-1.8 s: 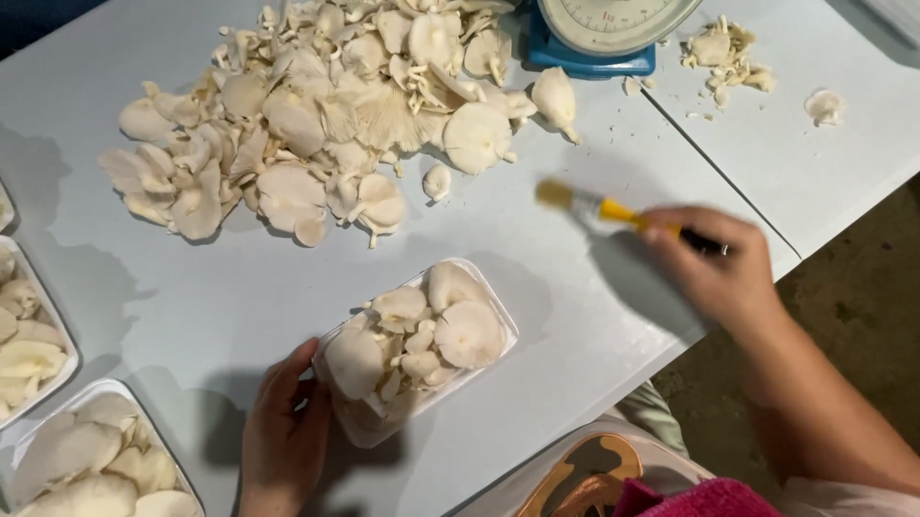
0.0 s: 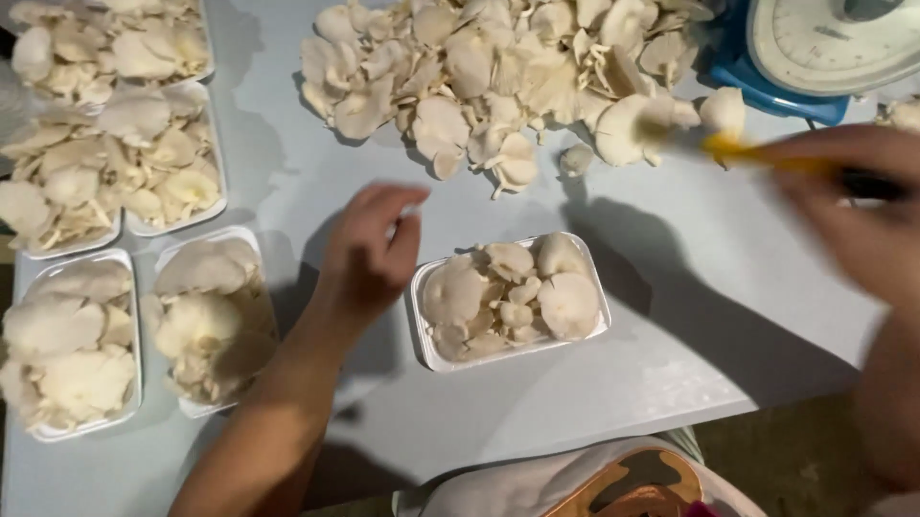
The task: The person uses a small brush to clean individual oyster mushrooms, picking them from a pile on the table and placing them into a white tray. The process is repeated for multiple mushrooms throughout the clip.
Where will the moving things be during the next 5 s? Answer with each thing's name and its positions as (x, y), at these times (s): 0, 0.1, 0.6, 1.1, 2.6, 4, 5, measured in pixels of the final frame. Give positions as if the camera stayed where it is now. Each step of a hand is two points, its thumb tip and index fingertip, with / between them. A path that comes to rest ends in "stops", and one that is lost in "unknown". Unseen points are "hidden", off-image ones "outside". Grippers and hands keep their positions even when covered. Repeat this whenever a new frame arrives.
yellow-handled brush: (747, 152) (704, 122) (595, 139) (561, 179) (572, 185) (600, 158) (642, 121)
small round oyster mushroom: (487, 148) (487, 148) (472, 148) (467, 181) (466, 179) (496, 322) (496, 322)
left hand: (405, 216)/(422, 194) (415, 175)/(434, 157) (429, 160)/(433, 181) (469, 202)/(464, 163) (463, 190)/(472, 184) (458, 258)/(468, 285) (493, 236)/(498, 252)
right hand: (741, 170)/(739, 149) (716, 146)/(717, 125) (625, 144)/(616, 133) (606, 170)/(589, 160) (619, 177)/(605, 164) (624, 152)/(619, 147) (673, 117)/(666, 113)

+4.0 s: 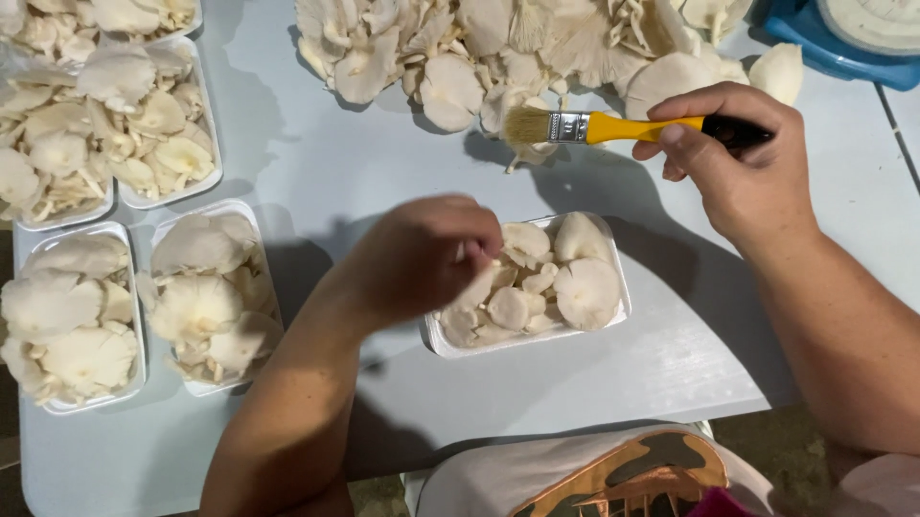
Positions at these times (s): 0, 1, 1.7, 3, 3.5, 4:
yellow-handled brush: (632, 129) (685, 87) (736, 50) (653, 121) (617, 165) (657, 119)
tiny stemmed oyster mushroom: (603, 128) (603, 128) (618, 111) (476, 140) (478, 149) (473, 150)
left hand: (468, 242)/(477, 273) (507, 218)/(511, 234) (590, 138)/(597, 157) (457, 156)/(459, 131) (459, 159)/(474, 142) (459, 162)/(471, 168)
right hand: (661, 124)/(655, 117) (724, 82)/(716, 78) (779, 47)/(769, 49) (688, 117)/(677, 112) (663, 159)/(648, 147) (694, 117)/(684, 110)

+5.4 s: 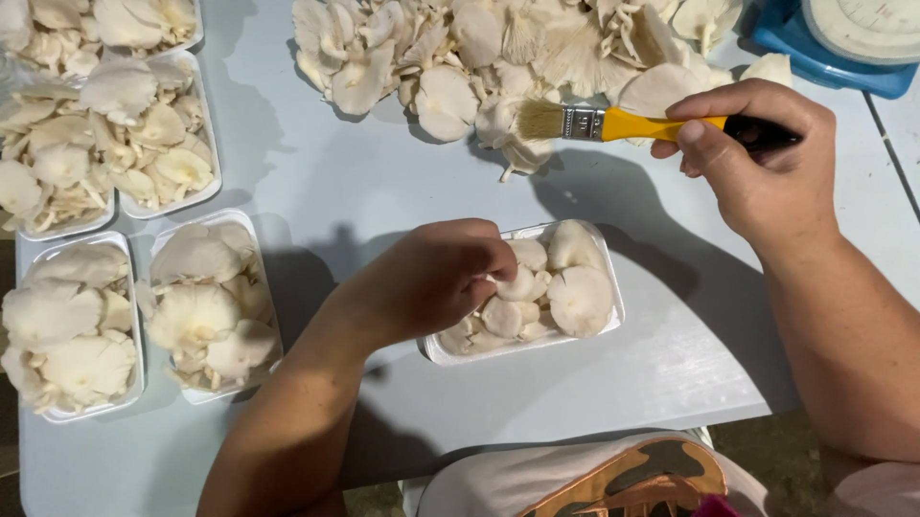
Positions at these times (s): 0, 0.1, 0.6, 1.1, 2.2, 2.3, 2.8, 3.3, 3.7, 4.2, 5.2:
yellow-handled brush: (650, 126) (650, 127) (668, 110) (667, 114) (635, 117) (628, 121) (753, 127) (848, 172) (744, 234) outside outside
medium oval oyster mushroom: (528, 134) (528, 134) (528, 134) (523, 141) (515, 103) (516, 106) (520, 106) (526, 116) (529, 120) (524, 123) (521, 122)
left hand: (486, 287)/(498, 289) (484, 291)/(505, 292) (482, 208)/(497, 210) (502, 143)/(510, 144) (493, 141)/(486, 128) (494, 142)/(487, 128) (500, 140)/(485, 132) (503, 147)/(490, 139) (503, 145)/(490, 139) (496, 150)/(484, 137) (492, 145)/(481, 135)
right hand: (681, 115)/(678, 120) (680, 116)/(677, 120) (706, 101)/(696, 103) (696, 108)/(686, 108) (654, 128)/(650, 108) (644, 129)/(646, 109) (770, 91)/(777, 107) (881, 160)/(882, 151) (763, 257)/(762, 236) outside outside

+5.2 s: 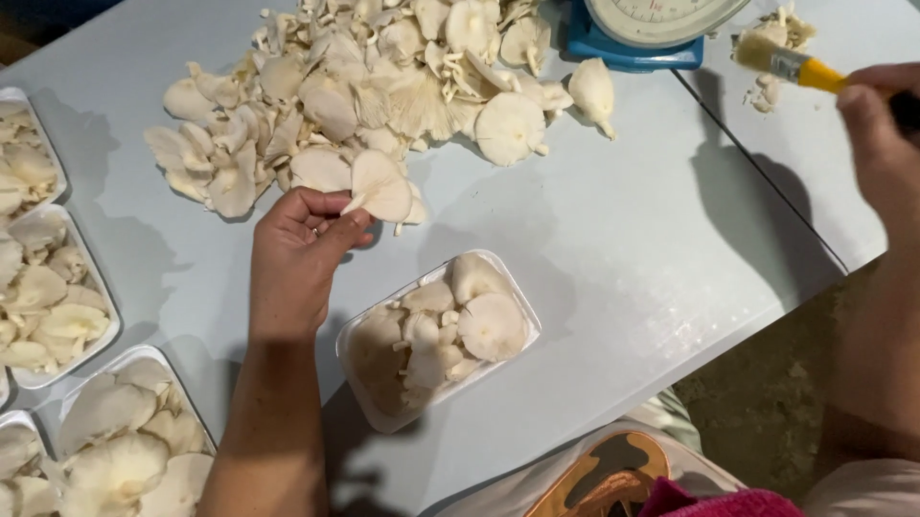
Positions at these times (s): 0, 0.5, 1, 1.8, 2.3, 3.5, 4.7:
yellow-handled brush: (828, 78) (825, 74) (821, 82) (752, 71) (476, 140) (486, 183) (477, 182)
left hand: (361, 214)/(349, 207) (359, 213)/(346, 209) (361, 214)/(349, 211) (369, 223)/(350, 213) (372, 218)/(357, 214) (360, 216)/(356, 227) (367, 209)/(377, 183)
right hand: (843, 84)/(846, 81) (861, 60)/(861, 65) (844, 90)/(848, 80) (797, 61)/(793, 66) (499, 141)/(497, 121) (509, 172)/(506, 168) (501, 177)/(492, 168)

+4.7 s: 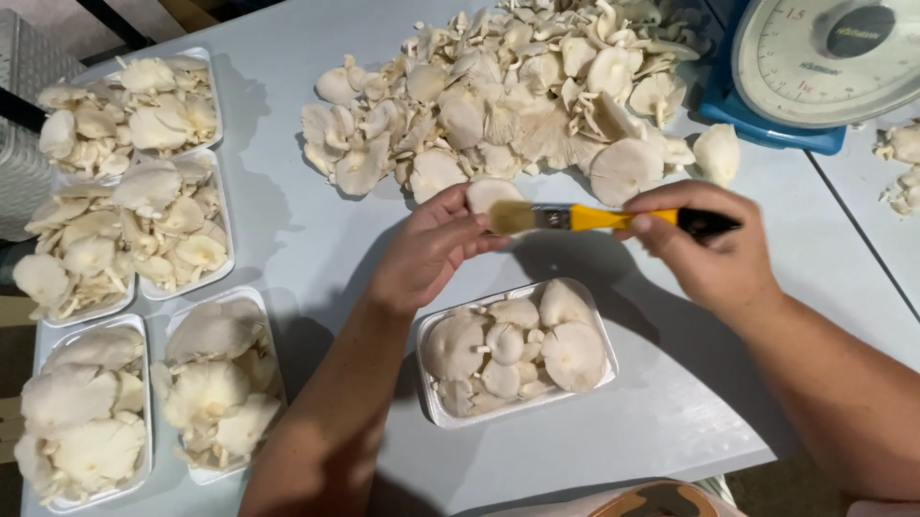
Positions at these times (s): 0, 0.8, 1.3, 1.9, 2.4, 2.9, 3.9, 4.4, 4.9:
yellow-handled brush: (607, 218) (620, 198) (596, 221) (589, 237) (631, 185) (625, 214) (655, 161) (673, 164) (672, 193)
medium oval oyster mushroom: (493, 200) (484, 199) (494, 209) (493, 203) (493, 205) (491, 205) (499, 223) (498, 211) (499, 213)
left hand: (489, 219)/(502, 197) (469, 204)/(477, 182) (471, 203)/(493, 193) (446, 182)/(496, 183) (445, 179)/(493, 179) (444, 178)/(491, 185) (454, 183)/(501, 193) (490, 229)/(504, 196) (490, 229)/(504, 200)
right hand: (633, 219)/(625, 208) (643, 195)/(633, 188) (632, 222)/(619, 210) (627, 249)/(613, 229) (656, 195)/(654, 183) (653, 213)/(643, 205) (684, 162)/(682, 160) (706, 157)/(704, 157) (707, 162)/(695, 170)

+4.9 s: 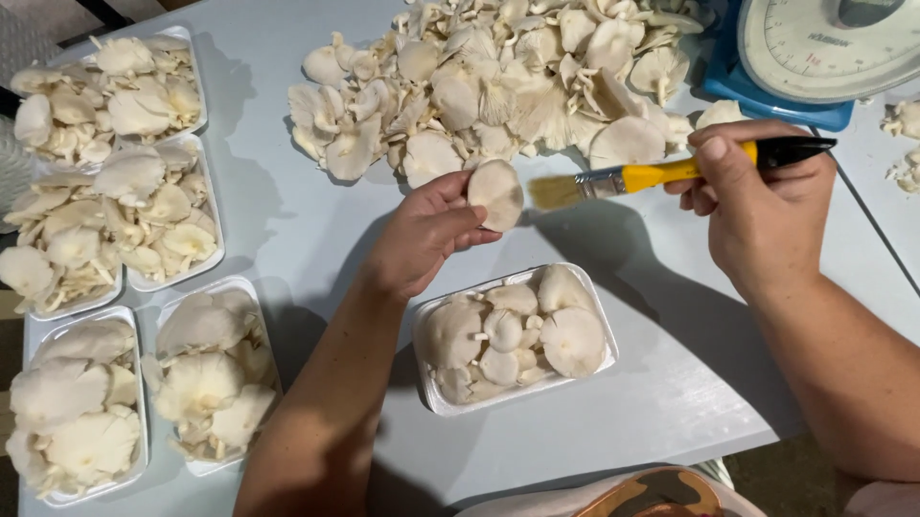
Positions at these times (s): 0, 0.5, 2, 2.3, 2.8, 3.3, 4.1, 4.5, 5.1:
yellow-handled brush: (673, 171) (649, 178) (652, 190) (665, 164) (657, 173) (635, 170) (609, 192) (597, 184) (598, 178)
medium oval oyster mushroom: (494, 195) (508, 202) (496, 196) (554, 259) (561, 299) stops
small pale oyster mushroom: hidden hidden hidden (490, 179) (490, 179) (490, 179) (479, 181) (458, 177) (468, 182)
left hand: (485, 212)/(500, 182) (500, 224)/(513, 189) (490, 212)/(501, 175) (538, 272)/(576, 250) (545, 292)/(572, 281) (452, 198)/(470, 178) (476, 184)/(477, 175) (438, 174)/(456, 165) (451, 185)/(453, 165)
right hand: (710, 138)/(697, 147) (689, 143)/(675, 151) (677, 161)/(668, 174) (678, 136)/(679, 157) (666, 150)/(666, 169) (639, 167)/(642, 173) (617, 179)/(611, 187) (620, 189)/(610, 177) (624, 184)/(610, 166)

